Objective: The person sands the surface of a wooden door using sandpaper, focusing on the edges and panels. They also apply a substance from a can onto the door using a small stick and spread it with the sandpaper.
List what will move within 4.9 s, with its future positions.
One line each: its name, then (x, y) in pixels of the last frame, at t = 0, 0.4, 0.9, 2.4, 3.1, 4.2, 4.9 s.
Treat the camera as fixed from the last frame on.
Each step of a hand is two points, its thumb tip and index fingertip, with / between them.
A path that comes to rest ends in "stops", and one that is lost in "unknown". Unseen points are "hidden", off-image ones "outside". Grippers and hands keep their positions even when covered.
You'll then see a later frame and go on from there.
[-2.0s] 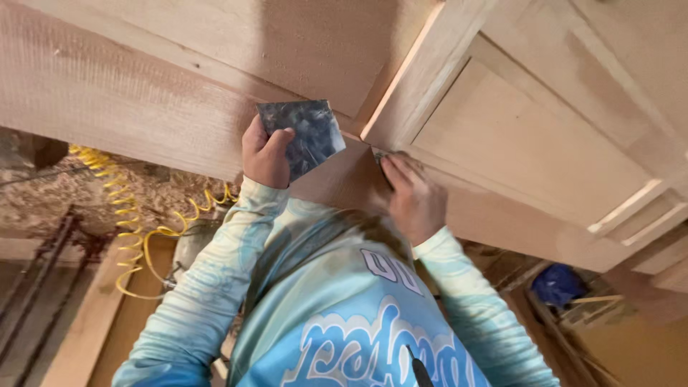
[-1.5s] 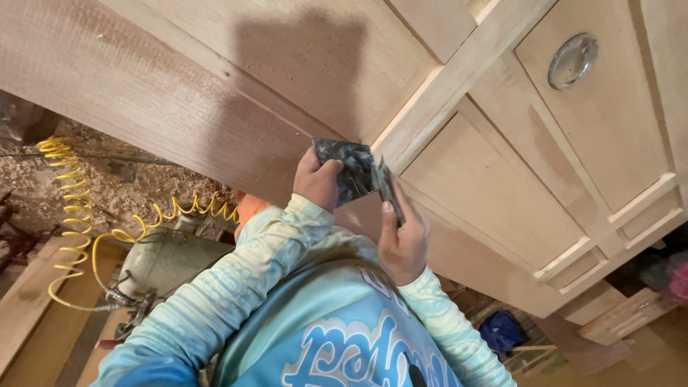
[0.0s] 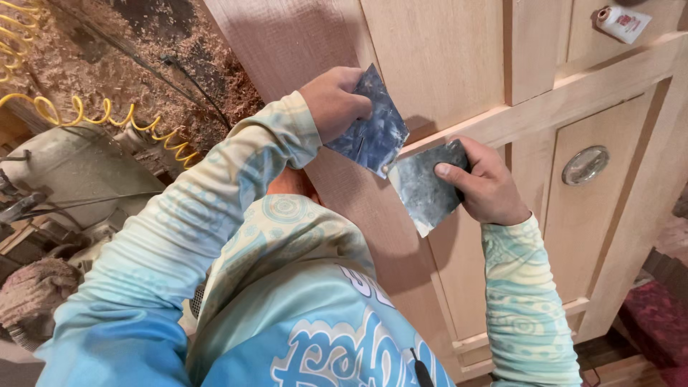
dark metal scraper plate with putty smears: (368, 125) (341, 80) (321, 102) (323, 99) (421, 196) (418, 275) (442, 315)
dark grey metal scraper plate: (428, 186) (441, 157) (410, 152) (419, 163) (483, 283) (427, 327) (474, 354)
left hand: (366, 111)/(375, 107) (330, 65)/(340, 53) (307, 90)/(314, 85) (305, 89)/(313, 80) (412, 183)/(427, 169) (414, 268)/(433, 269) (446, 311)/(464, 300)
right hand: (437, 169)/(430, 159) (452, 158)/(443, 144) (423, 150)/(412, 147) (433, 178)/(422, 155) (474, 296)/(495, 280) (461, 317)/(447, 312) (505, 352)/(492, 348)

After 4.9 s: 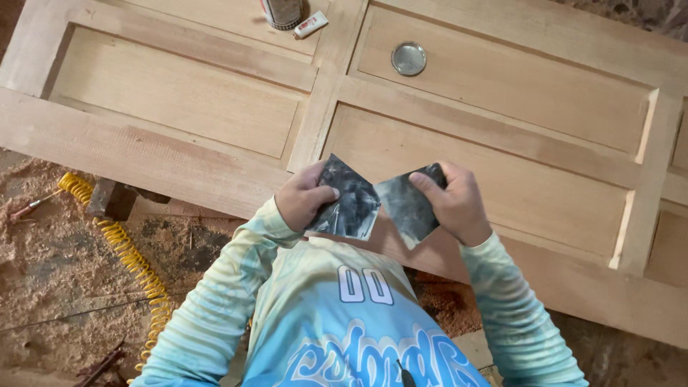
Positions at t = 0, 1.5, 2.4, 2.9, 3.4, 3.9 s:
dark metal scraper plate with putty smears: (345, 200) (334, 203) stops
dark grey metal scraper plate: (412, 204) (340, 214) (334, 200) (339, 199) (349, 196) (381, 200)
left hand: (334, 193)/(346, 179) (314, 237)/(320, 221) (316, 245)/(326, 223) (318, 245)/(326, 222) (317, 245)/(324, 225) (326, 238)/(335, 215)
right hand: (414, 177)/(424, 188) (337, 237)/(340, 233) (335, 227)/(343, 207) (341, 208)/(345, 207) (346, 209)/(351, 211) (381, 209)/(393, 203)

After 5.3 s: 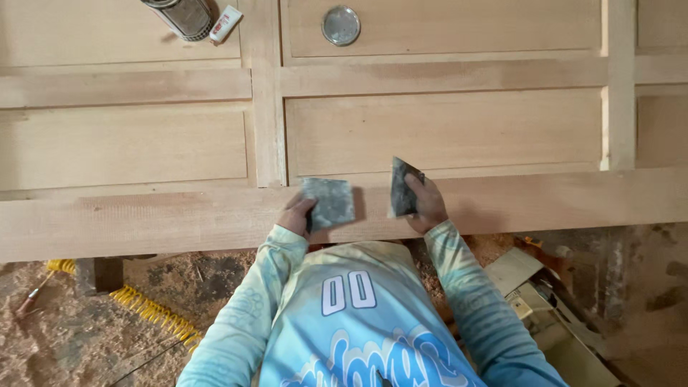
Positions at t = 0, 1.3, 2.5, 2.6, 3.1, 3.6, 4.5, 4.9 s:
dark metal scraper plate with putty smears: (328, 202) (279, 199) (248, 262) (255, 265) (256, 266) (253, 263) (253, 251) (256, 247)
dark grey metal scraper plate: (405, 187) (315, 216) (268, 180) (269, 186) (275, 195) (272, 188) (270, 187) (262, 188)
left hand: (313, 197)/(317, 198) (270, 197)/(277, 187) (241, 267)/(236, 261) (249, 271)/(245, 265) (250, 272)/(247, 265) (245, 268)/(240, 259) (246, 256)/(246, 248) (247, 254)/(247, 248)
right hand: (408, 178)/(400, 183) (305, 212)/(315, 203) (275, 178)/(260, 175) (278, 183)/(262, 181) (289, 200)/(272, 194) (283, 193)/(270, 189) (278, 192)/(267, 185) (273, 187)/(259, 185)

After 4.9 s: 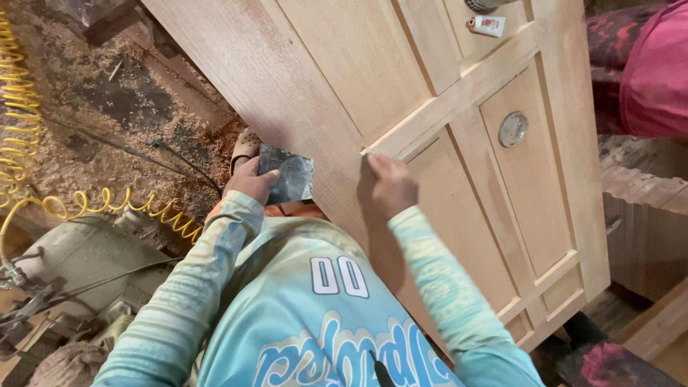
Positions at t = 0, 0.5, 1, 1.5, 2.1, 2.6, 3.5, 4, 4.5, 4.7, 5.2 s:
dark metal scraper plate with putty smears: (286, 175) (291, 181) (302, 178) (248, 164) (201, 181) (170, 177) (145, 157) (136, 135) (123, 133) (125, 134) (99, 147)
dark grey metal scraper plate: (369, 162) (362, 170) (367, 180) (309, 203) (290, 185) (253, 176) (180, 94) (189, 152) (200, 156) (202, 164) (193, 162)
left hand: (275, 173)/(274, 165) (284, 176)/(285, 166) (290, 176)/(292, 161) (238, 172)/(241, 154) (182, 184)/(193, 165) (146, 185)/(153, 160) (122, 168)/(119, 144) (115, 143)/(111, 120) (101, 145)/(88, 117) (108, 142)/(93, 119) (80, 158)/(68, 135)
right hand: (380, 174)/(369, 157) (370, 183)/(358, 166) (368, 189)/(356, 174) (322, 202)/(308, 192) (274, 161)/(271, 161) (231, 129)/(225, 127) (199, 113)/(205, 94) (203, 169)/(203, 170) (206, 176)/(211, 148) (209, 185)/(214, 177) (206, 189)/(207, 180)

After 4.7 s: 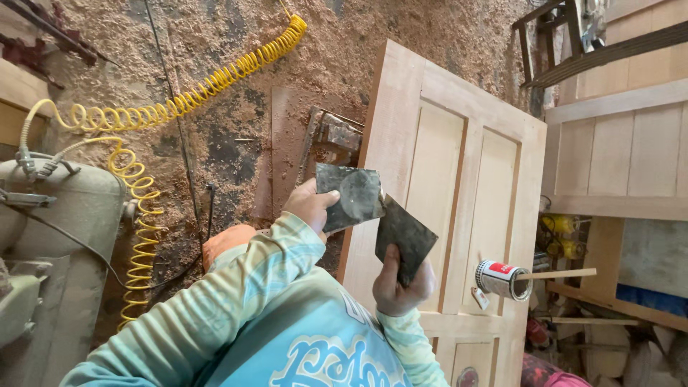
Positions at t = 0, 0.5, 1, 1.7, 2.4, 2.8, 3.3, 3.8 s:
dark metal scraper plate with putty smears: (348, 196) (342, 191) (350, 193) (372, 218) (373, 245) (368, 240) (304, 267) (296, 276)
dark grey metal scraper plate: (405, 238) (405, 234) (454, 234) (437, 268) (420, 292) (416, 306) (399, 308) (394, 306)
left hand: (338, 191)/(344, 180) (329, 187)/(336, 177) (337, 190)/(353, 177) (360, 216)/(377, 202) (366, 242)/(373, 234) (357, 240)/(362, 229) (298, 264)/(301, 253) (292, 274)/(295, 261)
right hand: (397, 247)/(401, 246) (395, 247)/(398, 245) (461, 242)/(474, 229) (445, 258)/(445, 249) (424, 286)/(426, 284) (424, 307)/(425, 299) (406, 311)/(401, 306) (398, 310)/(396, 310)

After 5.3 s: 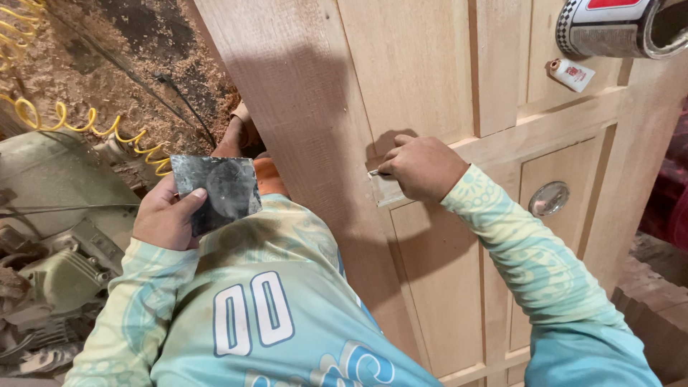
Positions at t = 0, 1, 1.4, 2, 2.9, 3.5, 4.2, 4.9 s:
dark metal scraper plate with putty smears: (216, 190) (215, 188) (212, 181) (221, 182) (215, 182) (247, 125) (203, 53) (230, 79)
dark grey metal scraper plate: (382, 173) (397, 188) (392, 203) (367, 202) (379, 188) (351, 201) (321, 167) (321, 167)
left hand: (203, 192)/(207, 173) (201, 189)/(205, 167) (201, 183)/(205, 165) (209, 183)/(215, 162) (200, 183)/(205, 161) (230, 119)/(243, 111) (183, 32)/(206, 35) (206, 64)/(219, 68)
right hand: (403, 177)/(383, 174) (395, 206)/(387, 189) (393, 222)/(381, 204) (366, 221)/(353, 198) (388, 201)/(384, 188) (358, 210)/(363, 197) (478, 113)/(510, 124) outside

